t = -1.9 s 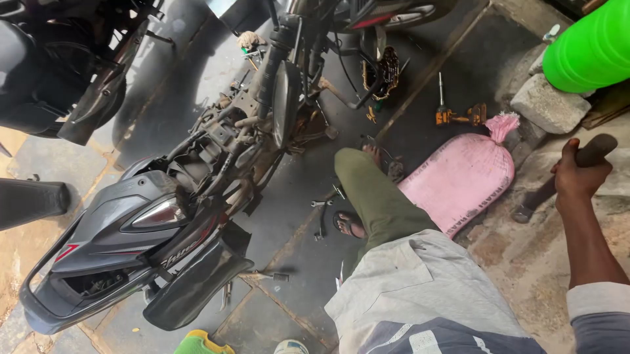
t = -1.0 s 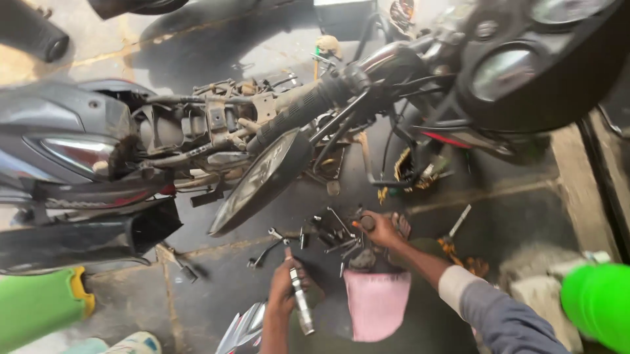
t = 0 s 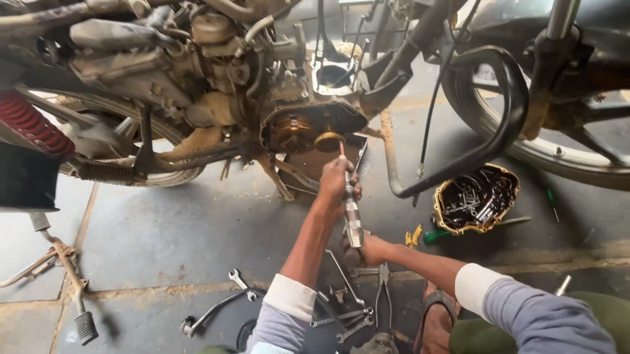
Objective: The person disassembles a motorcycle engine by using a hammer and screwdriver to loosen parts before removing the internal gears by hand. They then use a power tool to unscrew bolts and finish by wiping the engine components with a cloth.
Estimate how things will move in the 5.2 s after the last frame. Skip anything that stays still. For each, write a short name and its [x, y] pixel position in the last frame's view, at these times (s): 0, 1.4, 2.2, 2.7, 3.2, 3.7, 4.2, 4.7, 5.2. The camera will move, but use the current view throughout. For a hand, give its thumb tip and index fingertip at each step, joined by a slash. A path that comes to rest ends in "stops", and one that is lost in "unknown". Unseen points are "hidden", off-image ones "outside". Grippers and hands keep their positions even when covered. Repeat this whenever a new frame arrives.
steel hammer with dark handle: [354, 254] [371, 267] [375, 294] [387, 277] [377, 299] [376, 290] [383, 302] [379, 297] [360, 288]
silver impact screwdriver: [350, 202] [348, 195] [349, 196] [346, 187] [348, 186] [347, 189] [343, 190] [337, 195] [340, 196]
left hand: [342, 154]/[351, 167] [337, 151]/[343, 163] [332, 149]/[350, 164] [367, 169]/[357, 181] [365, 165]/[358, 177] [362, 171]/[358, 178] [352, 164]/[350, 171] [344, 164]/[350, 175] [346, 165]/[352, 175]
right hand: [355, 264]/[346, 251] [359, 268]/[368, 257] [369, 223]/[352, 229] [362, 242]/[362, 237] [351, 272]/[350, 269] [354, 265]/[362, 269] [356, 264]/[363, 262] [348, 259]/[354, 266] [348, 268]/[349, 271]

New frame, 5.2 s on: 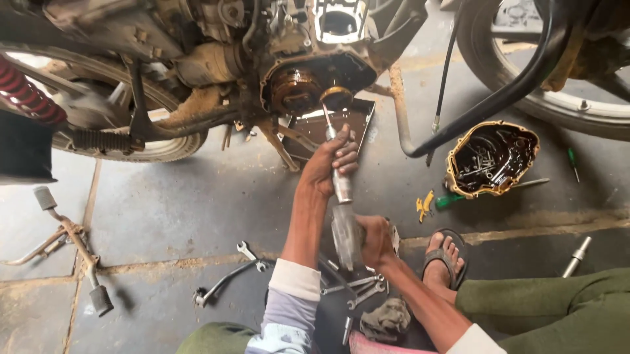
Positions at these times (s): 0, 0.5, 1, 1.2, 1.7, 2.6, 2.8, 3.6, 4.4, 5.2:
steel hammer with dark handle: [349, 238] [371, 244] [371, 263] [362, 268] stops
silver impact screwdriver: [337, 159] [334, 154] [337, 154] [335, 153] [331, 142] [347, 145] stops
left hand: [343, 125]/[350, 136] [349, 137]/[354, 130] [345, 141]/[357, 125] [342, 140]/[354, 123] [325, 106]/[331, 113] [343, 110]/[352, 112] [344, 109]/[352, 111] [343, 105]/[347, 108] [344, 107]/[349, 108] [351, 121]/[359, 127]
right hand: [347, 235]/[348, 239] [353, 256]/[357, 235] [356, 254]/[368, 243] [359, 216]/[359, 219] [327, 157]/[337, 154] [345, 159]/[354, 145] [346, 157]/[354, 143] [345, 162]/[356, 142] [344, 163]/[355, 143] [372, 145]/[369, 144]

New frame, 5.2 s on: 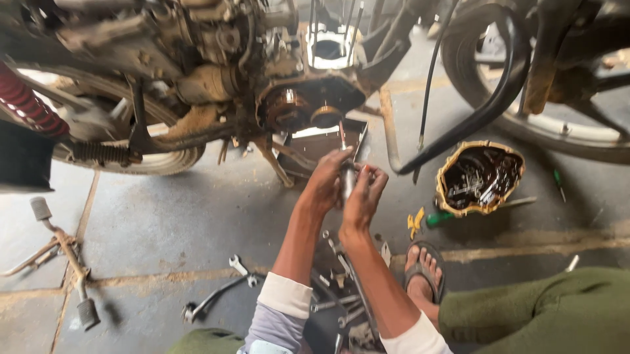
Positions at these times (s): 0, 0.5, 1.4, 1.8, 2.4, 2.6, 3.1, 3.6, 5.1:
steel hammer with dark handle: [360, 293] [360, 293] [377, 266] [374, 290] [357, 274] [356, 283] [355, 306] stops
silver impact screwdriver: [348, 169] [344, 174] [343, 171] [345, 172] [351, 175] [348, 178] [346, 179] [342, 179] [337, 184]
left hand: [347, 147]/[355, 152] [356, 161]/[350, 161] [360, 151]/[353, 160] [360, 155]/[355, 157] [354, 154]/[356, 157] [341, 144]/[351, 157] [337, 143]/[352, 151] [335, 132]/[342, 142] [331, 146]/[337, 151]
right hand: [367, 170]/[364, 168] [357, 216]/[363, 217] [360, 257]/[365, 247] [356, 275]/[359, 270] [341, 259]/[352, 257] [345, 270]/[358, 270] [361, 196]/[341, 199] [351, 194]/[343, 197] [336, 194]/[340, 179]

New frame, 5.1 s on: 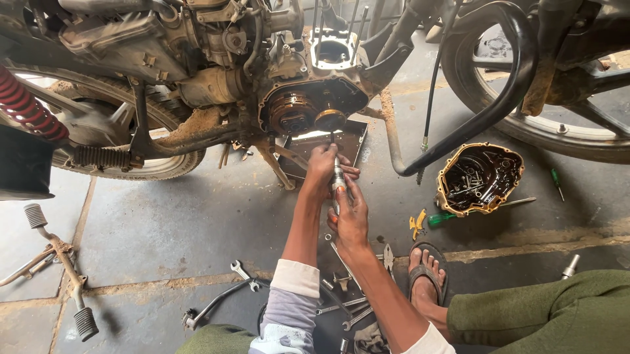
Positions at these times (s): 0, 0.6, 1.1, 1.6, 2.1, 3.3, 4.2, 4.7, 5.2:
steel hammer with dark handle: [364, 290] [364, 290] [364, 290] [364, 290] [361, 273] [387, 250] hidden hidden hidden
silver impact screwdriver: [339, 180] [339, 180] [348, 168] [337, 170] [338, 172] [341, 171] [339, 172] [325, 180] [328, 181]
left hand: [333, 142]/[338, 148] [336, 144]/[340, 151] [338, 155]/[339, 165] [336, 150]/[343, 164] [341, 146]/[345, 167] [352, 154]/[353, 164] [326, 129]/[343, 144] [314, 140]/[331, 146] [322, 142]/[334, 152]
right hand: [339, 190]/[342, 175] [348, 185]/[343, 181] [343, 177]/[353, 170] [382, 197]/[381, 205] [359, 264]/[369, 262] [368, 242]/[375, 239] [349, 184]/[327, 179] [338, 184]/[329, 183] [340, 177]/[327, 179]

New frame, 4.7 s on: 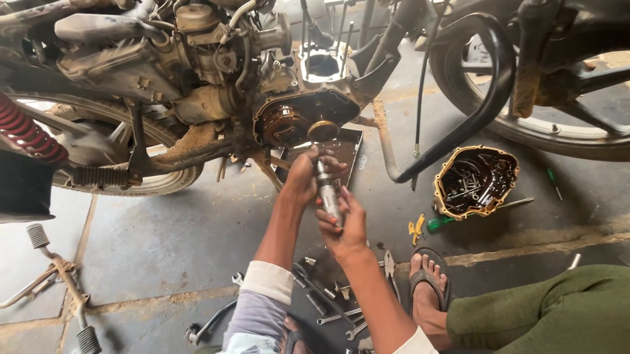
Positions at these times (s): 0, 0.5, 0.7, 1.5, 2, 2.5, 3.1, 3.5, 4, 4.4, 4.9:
steel hammer with dark handle: hidden hidden hidden [369, 281] [371, 262] [380, 241] [347, 290] [365, 256] [374, 288] [366, 294] [366, 294]
silver impact screwdriver: [326, 187] [328, 188] [325, 186] [329, 178] [332, 177] [327, 177] [326, 179] [323, 182] [325, 185] [321, 183] [326, 170]
left hand: [314, 148]/[330, 153] [321, 150]/[334, 159] [329, 158]/[323, 152] [340, 162]/[323, 148] [341, 158]/[330, 159] [342, 159]/[335, 157] [342, 162]/[338, 161] [333, 163]/[335, 157] [334, 162]/[339, 158] [332, 156]/[330, 155] [303, 121]/[331, 130]
right hand: [338, 190]/[329, 189] [340, 183]/[327, 186] [350, 179]/[326, 185] [359, 270]/[379, 260] [360, 261]/[371, 260] [358, 247]/[367, 256] [335, 282]/[351, 279] [352, 254]/[358, 258] [363, 284]/[373, 277] [345, 205]/[320, 210] [341, 179]/[317, 170]

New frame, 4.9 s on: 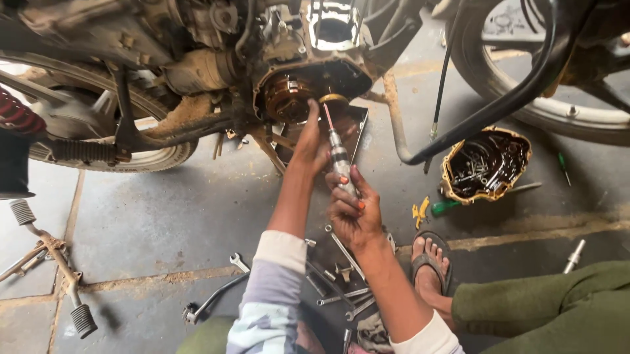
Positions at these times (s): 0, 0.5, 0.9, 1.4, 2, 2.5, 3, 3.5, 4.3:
silver impact screwdriver: [340, 157] [345, 160] [343, 165] [336, 162] [340, 170] [357, 201] [378, 259] [399, 275] [399, 275]
small green-handled screwdriver: [563, 167] [563, 167] [563, 167] [563, 167] [563, 167] [563, 167] [563, 167] [563, 167] [587, 145]
left hand: [312, 102]/[342, 112] [324, 100]/[343, 107] [314, 97]/[340, 107] [324, 115]/[334, 121] [328, 113]/[333, 117] [317, 97]/[319, 106] [309, 112]/[304, 109] [310, 113]/[306, 111] [312, 109]/[315, 117]
right hand: [355, 167]/[329, 157] [353, 170]/[339, 170] [348, 171]/[344, 166] [355, 157]/[329, 166] [352, 164]/[334, 172] [355, 217]/[353, 210] [370, 281]/[385, 267] [383, 264]/[386, 265] [548, 171]/[552, 169]

